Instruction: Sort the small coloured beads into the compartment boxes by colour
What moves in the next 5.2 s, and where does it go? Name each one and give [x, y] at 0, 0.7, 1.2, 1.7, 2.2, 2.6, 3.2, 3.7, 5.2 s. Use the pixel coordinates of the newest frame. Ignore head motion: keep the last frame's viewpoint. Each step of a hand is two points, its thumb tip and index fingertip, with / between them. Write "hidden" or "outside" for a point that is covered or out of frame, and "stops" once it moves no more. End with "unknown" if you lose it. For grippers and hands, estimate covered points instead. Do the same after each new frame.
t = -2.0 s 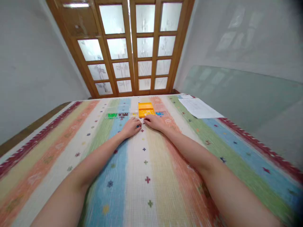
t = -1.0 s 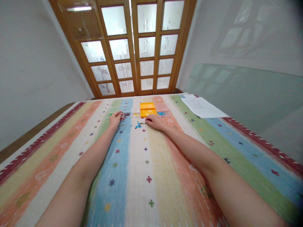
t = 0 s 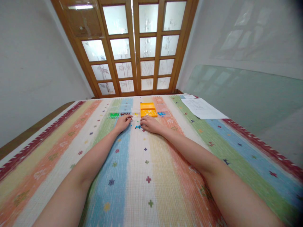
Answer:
blue bead: hidden [142, 124] [150, 115] [164, 109] hidden hidden hidden hidden hidden
left hand: [131, 119]/[133, 118] [133, 121]/[136, 120] [137, 124]/[140, 123] [138, 125]/[141, 125] [136, 123]/[139, 123] [135, 123]/[137, 124] [134, 124]/[135, 125] [133, 122]/[134, 122] [128, 123]/[130, 124]
right hand: [142, 126]/[140, 127] [144, 125]/[142, 126] [152, 116]/[150, 116] [165, 109]/[162, 109] [161, 111]/[157, 111] [158, 113]/[155, 112] [153, 116]/[150, 116] [152, 118]/[148, 118] [149, 120]/[145, 120]

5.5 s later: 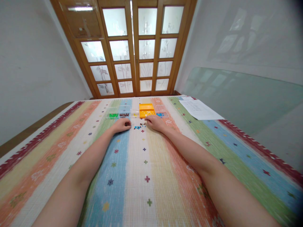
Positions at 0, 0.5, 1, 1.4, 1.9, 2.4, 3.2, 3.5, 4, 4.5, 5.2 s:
blue bead: [131, 126] [135, 121] [140, 123] [145, 119] [164, 109] [163, 112] hidden hidden hidden hidden hidden
blue bead: hidden hidden hidden hidden hidden hidden hidden [135, 127] [137, 122] [140, 123] [153, 113]
left hand: [130, 127]/[130, 127] [134, 123]/[135, 124] [138, 123]/[139, 124] [136, 124]/[137, 125] [134, 128]/[136, 128] [134, 128]/[137, 128] [134, 128]/[136, 128] [134, 126]/[136, 127] [137, 123]/[137, 124] [140, 123]/[139, 125] [141, 129]/[141, 125]
right hand: [147, 121]/[144, 121] [146, 121]/[143, 121] [142, 124]/[142, 124] [145, 120]/[145, 120] [165, 109]/[164, 110] [166, 111]/[166, 112] [156, 114]/[155, 115] [148, 120]/[148, 122] [144, 123]/[143, 123] [142, 124]/[142, 124] [154, 114]/[153, 115]

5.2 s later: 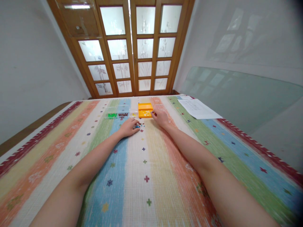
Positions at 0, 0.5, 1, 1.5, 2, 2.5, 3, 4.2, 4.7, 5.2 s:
blue bead: [152, 113] [163, 109] hidden hidden hidden hidden hidden hidden hidden hidden
green bead: hidden hidden hidden hidden hidden hidden hidden [130, 123] [123, 114] [106, 113]
left hand: [139, 129]/[140, 125] [136, 126]/[136, 126] [133, 124]/[133, 124] [140, 129]/[142, 129] [136, 126]/[138, 127] [131, 125]/[134, 123] [128, 123]/[128, 122] [129, 124]/[130, 124] [123, 116]/[124, 115] [105, 114]/[106, 112]
right hand: [153, 114]/[152, 115] [163, 110]/[163, 112] [164, 110]/[164, 112] [157, 112]/[156, 114] [146, 123]/[144, 123] [143, 127]/[141, 124] [143, 125]/[144, 124] [142, 125]/[141, 124] stops

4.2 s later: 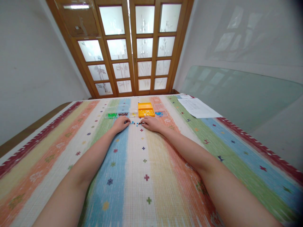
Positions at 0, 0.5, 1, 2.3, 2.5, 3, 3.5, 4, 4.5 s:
green bead: [130, 122] [123, 114] [106, 113] hidden hidden hidden hidden hidden hidden
blue bead: hidden hidden hidden hidden hidden hidden [143, 122] [150, 115] [163, 110]
dark red bead: hidden hidden hidden hidden hidden hidden [128, 123] [128, 123] [125, 117]
left hand: [129, 123]/[130, 124] [123, 115]/[124, 115] [105, 114]/[106, 112] [109, 115]/[110, 113] [116, 116]/[119, 114] [124, 124]/[127, 123] [127, 124]/[128, 124] [128, 124]/[129, 124] [123, 119]/[125, 118]
right hand: [142, 125]/[141, 124] [142, 125]/[141, 124] [142, 125]/[141, 124] [144, 124]/[141, 123] [146, 124]/[142, 123] [146, 124]/[144, 124] [145, 123]/[144, 124] [151, 115]/[151, 116] [164, 110]/[163, 112]

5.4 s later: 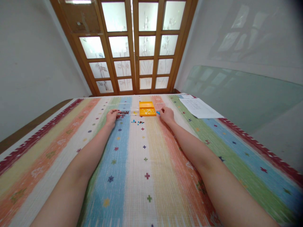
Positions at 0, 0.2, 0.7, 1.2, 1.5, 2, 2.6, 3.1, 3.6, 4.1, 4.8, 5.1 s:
blue bead: hidden hidden hidden hidden hidden hidden [141, 123] [156, 110] [161, 110] hidden hidden hidden
dark red bead: hidden hidden hidden hidden hidden hidden hidden hidden hidden hidden [139, 118] [128, 112]
left hand: [120, 112]/[118, 111] [120, 112]/[118, 110] [125, 115]/[126, 114] [132, 122]/[135, 121] [132, 123]/[135, 122] [131, 122]/[133, 122] [132, 122]/[133, 123] [136, 123]/[139, 122] [141, 127]/[146, 126] [142, 127]/[147, 126] [138, 122]/[142, 121] [125, 114]/[129, 113]
right hand: [162, 110]/[161, 112] [161, 111]/[161, 112] [158, 112]/[156, 113] [148, 117]/[147, 119] [147, 118]/[147, 120] [144, 123]/[141, 122] [143, 124]/[142, 125] [157, 112]/[155, 111] [163, 110]/[161, 110] [153, 114]/[152, 114] [152, 115]/[150, 115] [151, 115]/[149, 116]

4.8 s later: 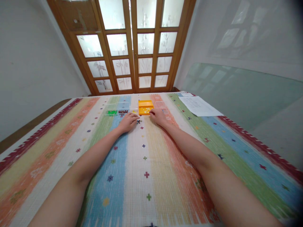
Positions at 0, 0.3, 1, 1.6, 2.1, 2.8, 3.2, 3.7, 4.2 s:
dark red bead: [138, 117] [127, 111] hidden hidden hidden hidden hidden hidden hidden
blue bead: hidden hidden hidden [139, 124] [150, 113] [159, 109] hidden hidden hidden
dark red bead: hidden hidden hidden hidden hidden [134, 118] [127, 112] [124, 112] hidden
left hand: [137, 121]/[141, 120] [124, 113]/[128, 112] [126, 116]/[129, 112] [132, 119]/[135, 118] [133, 122]/[137, 122] [134, 120]/[135, 120] [126, 113]/[127, 113] [123, 114]/[125, 110] [126, 116]/[128, 113]
right hand: [151, 114]/[149, 114] [151, 114]/[149, 115] [146, 118]/[144, 118] [140, 126]/[140, 127] [151, 113]/[151, 114] [161, 109]/[160, 110] [159, 110]/[158, 111] [154, 112]/[153, 114] [148, 115]/[147, 117]

